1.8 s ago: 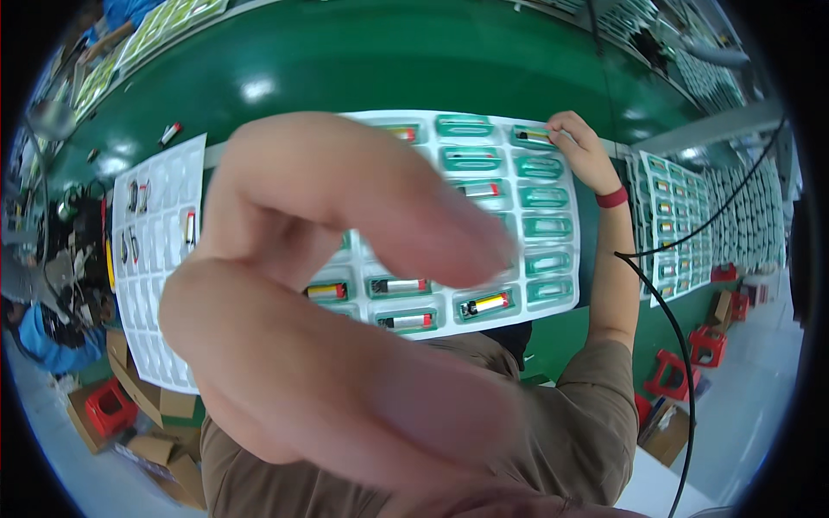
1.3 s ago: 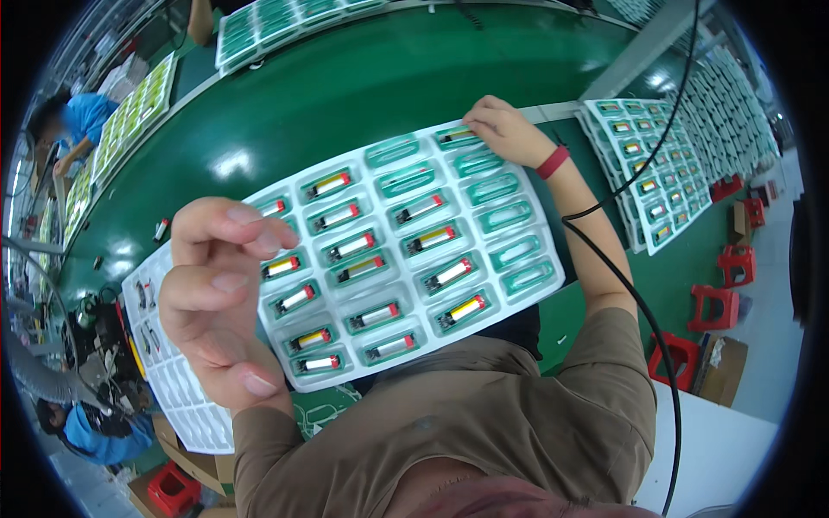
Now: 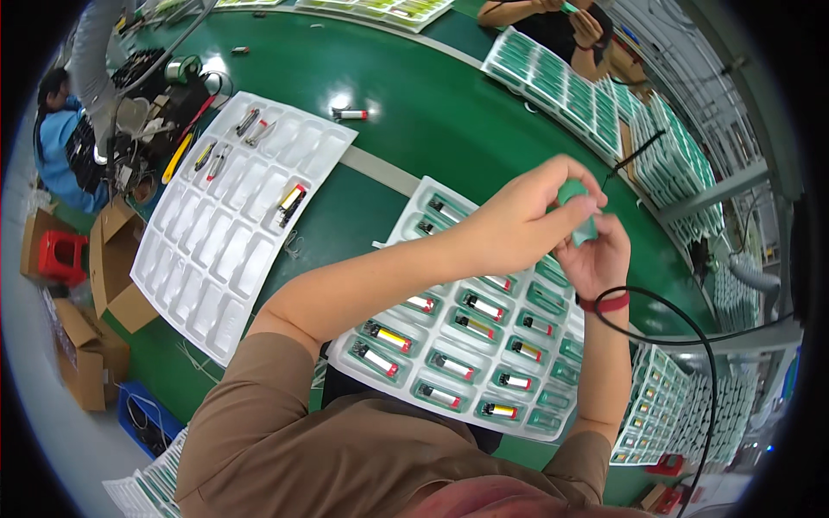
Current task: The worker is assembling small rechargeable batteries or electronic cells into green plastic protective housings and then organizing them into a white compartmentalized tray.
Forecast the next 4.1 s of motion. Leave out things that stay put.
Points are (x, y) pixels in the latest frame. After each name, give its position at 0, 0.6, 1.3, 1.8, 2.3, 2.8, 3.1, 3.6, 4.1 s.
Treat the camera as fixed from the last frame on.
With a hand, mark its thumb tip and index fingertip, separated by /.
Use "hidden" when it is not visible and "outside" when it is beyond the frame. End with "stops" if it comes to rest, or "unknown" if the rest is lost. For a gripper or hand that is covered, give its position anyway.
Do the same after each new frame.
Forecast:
green plastic housing: (576, 211) (568, 207) (554, 207) (517, 239) (518, 227) (537, 255) (543, 255) stops
battery cell with red end: (350, 114) (358, 117) (609, 275) (605, 290) (650, 303) (617, 289) (615, 288) (618, 294) (615, 286)
left hand: (589, 210)/(590, 193) (567, 200)/(571, 146) (572, 265)/(593, 183) (549, 280)/(578, 234) (539, 256)/(571, 203) (542, 261)/(575, 254) (541, 264)/(575, 252) (537, 268)/(575, 254) (563, 266)/(581, 253)
right hand: (588, 207)/(568, 193) (380, 118)/(382, 104) (598, 276)/(590, 260) (585, 296)/(580, 280) (619, 302)/(623, 289) (587, 291)/(596, 276) (586, 288)/(594, 272) (588, 289)/(593, 274) (586, 279)/(603, 255)

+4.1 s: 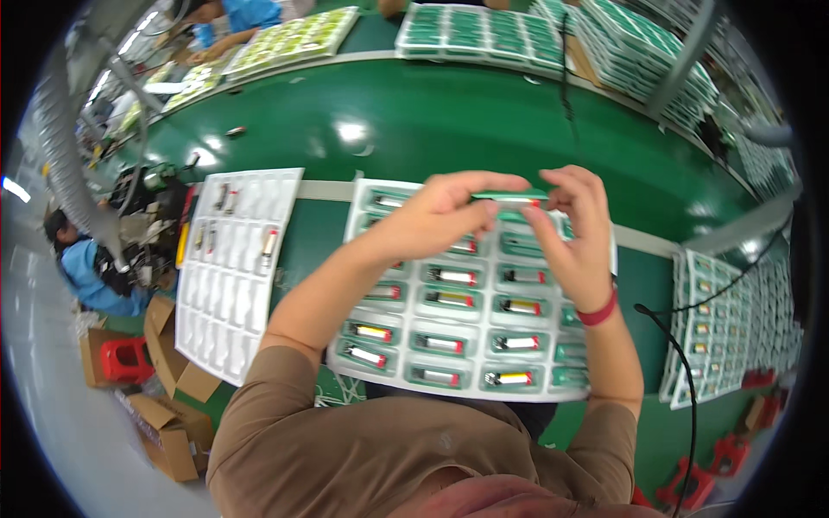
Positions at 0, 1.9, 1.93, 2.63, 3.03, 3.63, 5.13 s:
green plastic housing: (509, 197) (579, 192) (592, 196) (518, 225) (514, 215) (584, 256) hidden
battery cell with red end: (513, 205) hidden hidden hidden hidden (587, 259) hidden
green plastic housing: hidden (589, 287) (589, 287) (589, 287) (589, 287) (589, 287) (503, 127)
left hand: (496, 207)/(520, 185) (479, 220)/(500, 171) (475, 211)/(494, 164) (495, 243)/(513, 208) (490, 221)/(508, 198) (474, 197)/(487, 196) (461, 193)/(458, 184)
right hand: (536, 210)/(540, 176) (594, 218)/(586, 190) (608, 216)/(600, 189) (541, 238)/(534, 213) (530, 230)/(533, 205) (599, 259)/(601, 250) (513, 113)/(509, 98)

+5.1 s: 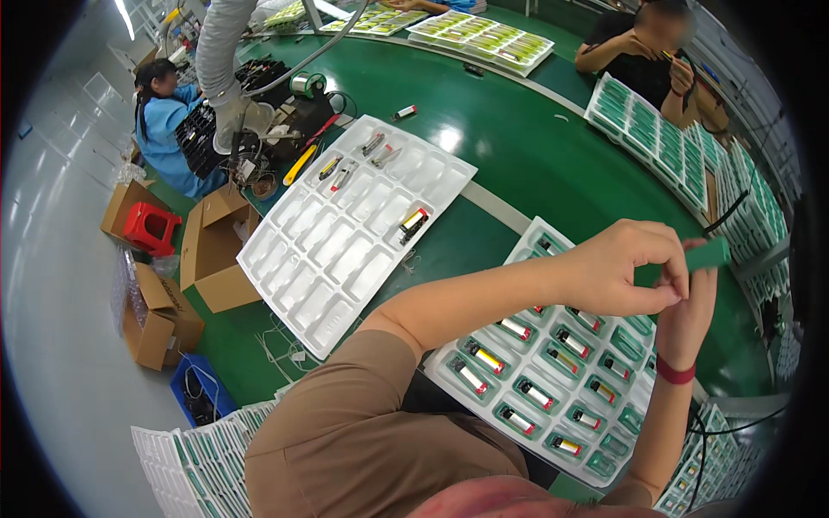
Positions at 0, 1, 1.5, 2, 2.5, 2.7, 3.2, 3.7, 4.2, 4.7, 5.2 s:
green plastic housing: (686, 260) (644, 203) (661, 240) (677, 237) (639, 290) (638, 296) (650, 291) (632, 327) (624, 285) (651, 300) (652, 306)
battery cell with red end: (405, 113) (405, 113) (416, 118) (583, 146) (728, 348) (729, 346) (716, 336) (640, 374) (703, 347) (707, 337) (690, 332)
left hand: (666, 303)/(671, 297) (627, 185)/(608, 166) (650, 251)/(625, 229) (663, 271)/(680, 208) (658, 292)/(668, 265) (655, 294)/(662, 269) (650, 282)/(660, 267) (648, 327)/(658, 322) (634, 284)/(646, 260) (643, 300)/(663, 289) (633, 328)/(666, 293)
right hand: (697, 255)/(694, 238) (468, 121)/(464, 104) (447, 126)/(441, 118) (628, 183)/(621, 161) (705, 335)/(697, 318) (704, 334)/(695, 319) (695, 338)/(699, 317) (632, 380)/(634, 370) (672, 354)/(687, 337) (680, 338)/(689, 324) (664, 334)/(674, 324)

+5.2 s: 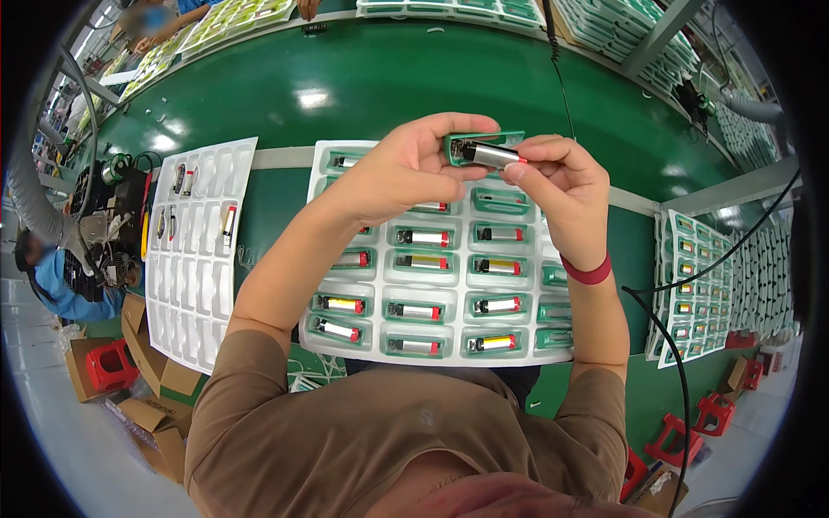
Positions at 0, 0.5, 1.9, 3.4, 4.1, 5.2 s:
green plastic housing: (483, 148) (484, 158) (506, 176) hidden (583, 242) hidden
battery cell with red end: (490, 154) (490, 163) hidden hidden (583, 242) hidden
left hand: (460, 187)/(490, 124) (478, 181)/(492, 142) (462, 177)/(491, 152) (464, 184)/(487, 154) (483, 225)/(527, 195) (479, 221)/(506, 161)
right hand: (515, 170)/(522, 152) (514, 174)/(516, 156) (522, 191)/(515, 158) (557, 223)/(536, 201) (509, 243)/(465, 250) (499, 234)/(525, 210)

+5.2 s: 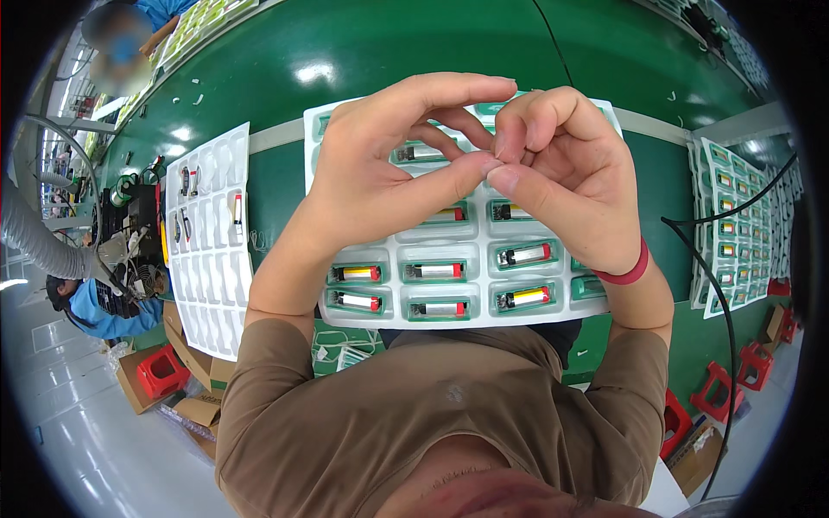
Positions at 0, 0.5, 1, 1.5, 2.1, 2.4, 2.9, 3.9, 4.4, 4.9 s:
left hand: (478, 161)/(496, 84) (478, 160)/(504, 94) (477, 161)/(512, 102) (475, 162)/(512, 111) (475, 164)/(516, 109) (474, 160)/(512, 102) (477, 162)/(520, 105) (484, 167)/(532, 117) (488, 171)/(534, 117) (484, 171)/(528, 116)
right hand: (502, 174)/(529, 140) (503, 178)/(548, 151) (500, 193)/(547, 162) (498, 196)/(547, 168) (495, 197)/(545, 172) (498, 193)/(549, 164) (497, 192)/(549, 172) (500, 198)/(560, 183) (501, 193)/(558, 185) (500, 192)/(552, 187)

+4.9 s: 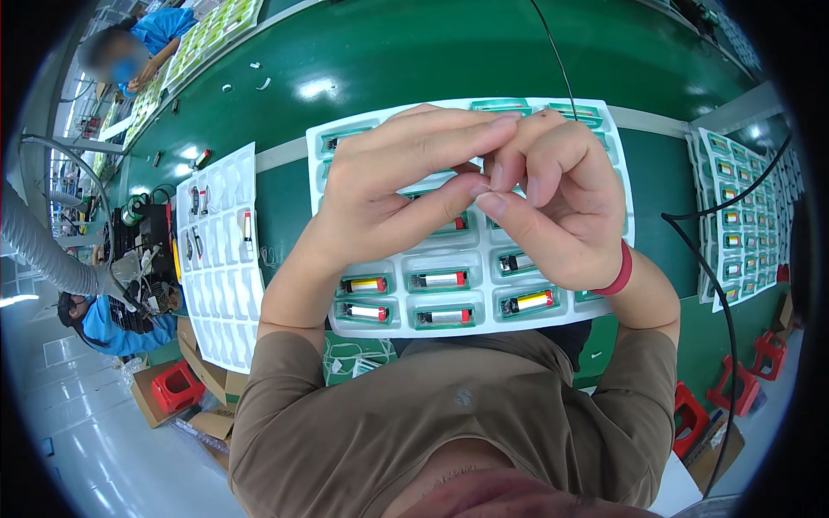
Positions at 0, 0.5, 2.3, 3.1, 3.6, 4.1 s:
left hand: (476, 182)/(512, 126) (485, 175)/(503, 125) (484, 193)/(508, 165) (478, 203)/(512, 174) (484, 213)/(521, 184) (483, 207)/(516, 179)
right hand: (491, 201)/(539, 194) (505, 206)/(492, 191) (521, 209)/(482, 224) (507, 216)/(477, 233) (510, 220)/(489, 241) (512, 217)/(485, 234)

